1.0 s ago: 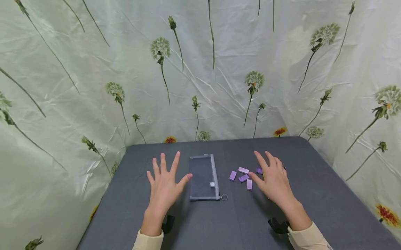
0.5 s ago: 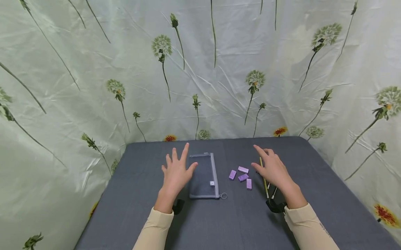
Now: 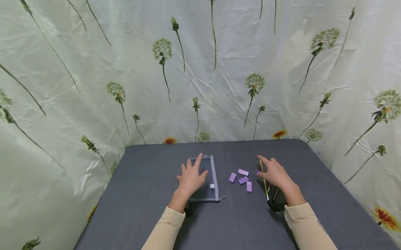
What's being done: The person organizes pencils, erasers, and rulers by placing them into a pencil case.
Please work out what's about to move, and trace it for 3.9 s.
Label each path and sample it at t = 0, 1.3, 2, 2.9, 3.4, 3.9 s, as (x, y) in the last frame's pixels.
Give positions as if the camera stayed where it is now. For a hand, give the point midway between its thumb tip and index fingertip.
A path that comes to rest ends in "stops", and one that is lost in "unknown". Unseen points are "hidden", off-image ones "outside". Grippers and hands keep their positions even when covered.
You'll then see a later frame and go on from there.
translucent mesh zipper pencil case: (206, 179) (205, 175) (211, 170) (213, 171) (212, 173) (212, 175)
yellow pencil: (264, 180) (264, 179) (259, 173) (238, 170) (221, 165) (214, 161)
left hand: (202, 163) (220, 178) (211, 170) (209, 161) (207, 159) (205, 159)
right hand: (256, 166) (260, 172) (255, 166) (233, 163) (215, 160) (208, 158)

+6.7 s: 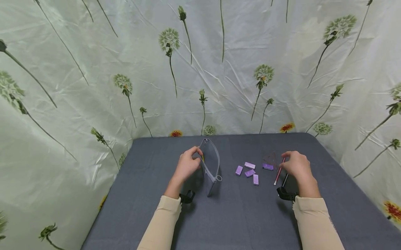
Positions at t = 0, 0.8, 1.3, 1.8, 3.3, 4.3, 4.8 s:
dark blue pencil: (286, 178) (284, 183) (290, 178) (292, 174) (241, 157) (212, 156) (210, 157)
right hand: (281, 161) (285, 171) (287, 174) (289, 167) (236, 150) (207, 153) (205, 152)

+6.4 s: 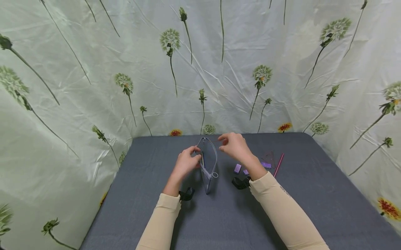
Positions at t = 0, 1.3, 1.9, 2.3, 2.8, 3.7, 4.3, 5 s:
red pencil: (278, 167) (278, 167) (277, 170) (276, 171) (279, 168) (265, 160) (247, 158) (216, 156)
right hand: (216, 145) (273, 159) (278, 163) (278, 163) (277, 165) (263, 155) (244, 153) (212, 152)

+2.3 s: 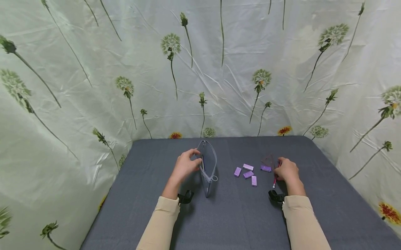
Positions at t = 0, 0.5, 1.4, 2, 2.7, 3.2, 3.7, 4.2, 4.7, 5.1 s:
red pencil: (276, 174) (280, 171) (266, 163) (248, 160) (217, 159) (210, 158) (206, 159) (202, 164) stops
right hand: (278, 166) (277, 168) (263, 158) (244, 156) (212, 155) (205, 155) (199, 156) (200, 156) (217, 147) (236, 151)

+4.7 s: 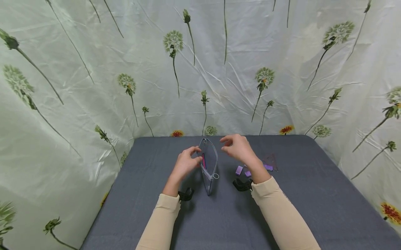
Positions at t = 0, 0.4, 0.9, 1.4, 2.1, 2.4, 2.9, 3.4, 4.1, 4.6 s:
light purple eraser: (249, 165) (249, 165) (249, 165) (249, 165) (249, 165) (249, 163) (238, 152) (218, 144) (208, 146) (204, 160)
right hand: (219, 145) (238, 150) (250, 158) (250, 165) (250, 167) (249, 165) (237, 154) (216, 146) (206, 148) (203, 151)

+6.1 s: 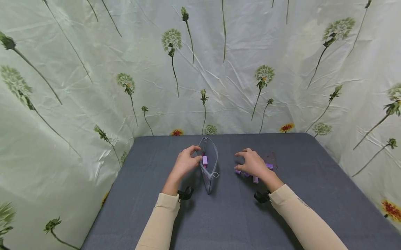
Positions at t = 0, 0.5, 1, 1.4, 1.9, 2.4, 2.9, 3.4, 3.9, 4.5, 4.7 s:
light purple eraser: (238, 171) (239, 168) (239, 168) (238, 168) (235, 163) (227, 155) (215, 152) (210, 155) (206, 155) (206, 168) (206, 168)
right hand: (234, 162) (237, 171) (237, 172) (237, 170) (234, 165) (225, 156) (213, 154) (207, 157) (204, 158) (208, 151) (216, 148)

